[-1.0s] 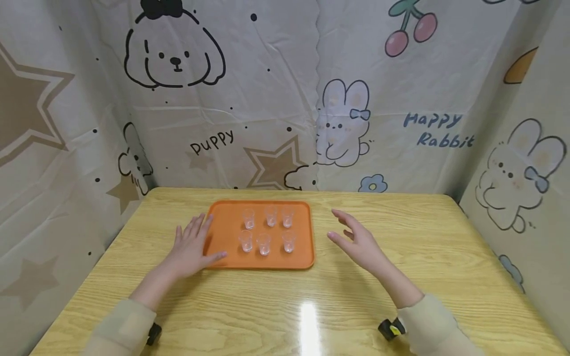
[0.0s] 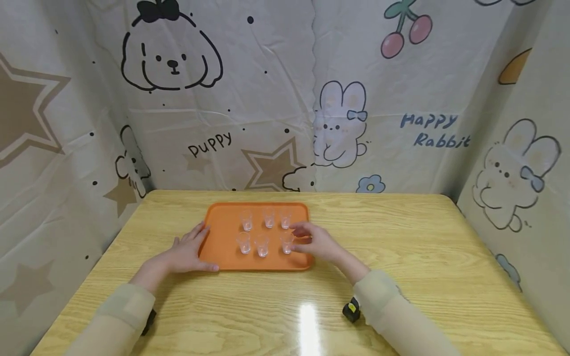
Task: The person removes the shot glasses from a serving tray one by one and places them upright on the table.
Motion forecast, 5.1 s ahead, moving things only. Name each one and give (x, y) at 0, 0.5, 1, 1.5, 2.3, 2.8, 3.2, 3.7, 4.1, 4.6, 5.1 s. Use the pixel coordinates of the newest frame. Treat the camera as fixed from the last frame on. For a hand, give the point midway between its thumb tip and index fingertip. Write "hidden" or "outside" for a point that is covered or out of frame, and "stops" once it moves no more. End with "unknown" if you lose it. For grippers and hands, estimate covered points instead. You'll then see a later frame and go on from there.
clear shot glass: (287, 245) (287, 244) (291, 246) (314, 228) (336, 206) (336, 210) stops
right hand: (289, 237) (284, 239) (288, 239) (309, 223) (333, 201) (334, 201) (333, 206) (339, 199) (337, 190) (322, 196) (286, 218)

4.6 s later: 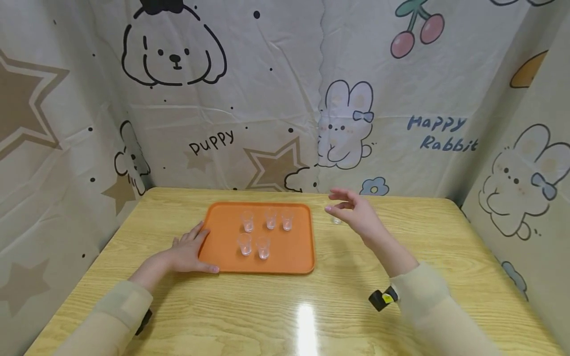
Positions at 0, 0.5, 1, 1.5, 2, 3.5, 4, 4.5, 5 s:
clear shot glass: (264, 249) (264, 249) (264, 249) (265, 249) (284, 245) (364, 211) (362, 216) stops
right hand: (326, 198) (289, 220) (265, 240) (263, 246) (281, 241) (362, 204) (361, 210) (363, 209) (370, 201)

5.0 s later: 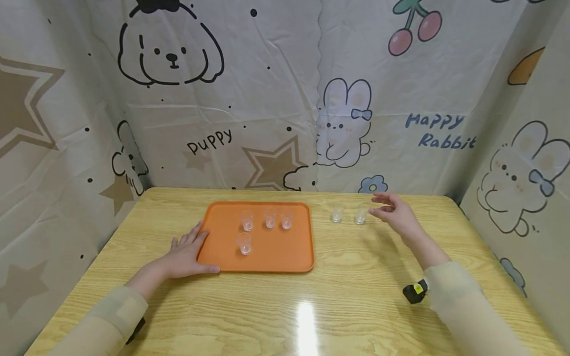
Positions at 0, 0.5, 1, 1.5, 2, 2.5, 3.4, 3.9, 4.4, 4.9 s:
clear shot glass: (244, 245) (244, 245) (244, 245) (244, 245) (244, 245) (244, 245) (247, 246) (263, 238) (291, 224) (335, 207)
right hand: (369, 200) (358, 193) (330, 194) (286, 207) (260, 227) (247, 236) (246, 241) (260, 233) (288, 220) (332, 205)

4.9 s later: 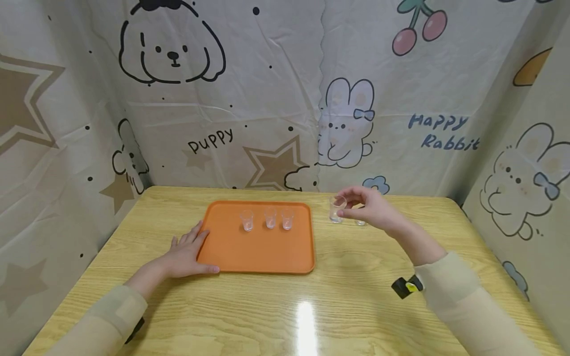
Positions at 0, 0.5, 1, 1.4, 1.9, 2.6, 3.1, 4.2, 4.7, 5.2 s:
clear shot glass: (337, 209) (381, 201) (390, 211) (388, 218) stops
right hand: (334, 206) (376, 196) (388, 205) (385, 212) (384, 211) (382, 194) (357, 185) (295, 205) (286, 215) (288, 213)

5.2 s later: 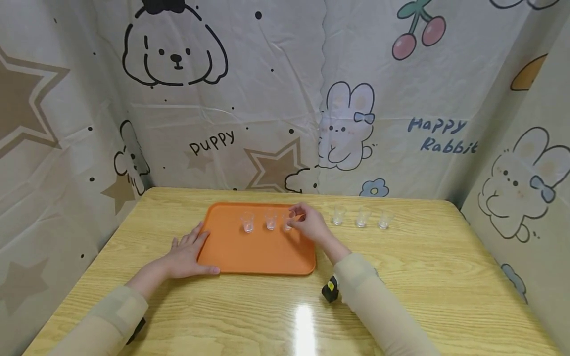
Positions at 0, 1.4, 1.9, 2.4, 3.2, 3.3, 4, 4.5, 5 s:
clear shot glass: (289, 221) (340, 225) (341, 235) stops
right hand: (288, 215) (339, 220) (340, 230) (341, 230) (340, 214) (338, 211) (308, 200) (284, 210) (275, 215)

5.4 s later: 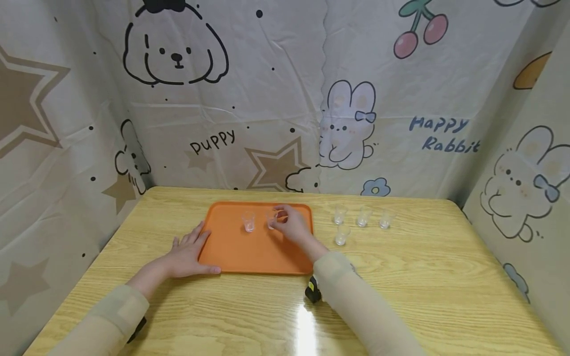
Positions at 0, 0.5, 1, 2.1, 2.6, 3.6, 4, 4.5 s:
clear shot glass: (272, 220) (271, 221) (280, 215) (361, 203) (367, 225) (367, 238) stops
right hand: (271, 215) (270, 216) (278, 210) (360, 199) (367, 220) (367, 228) (366, 218) (354, 198)

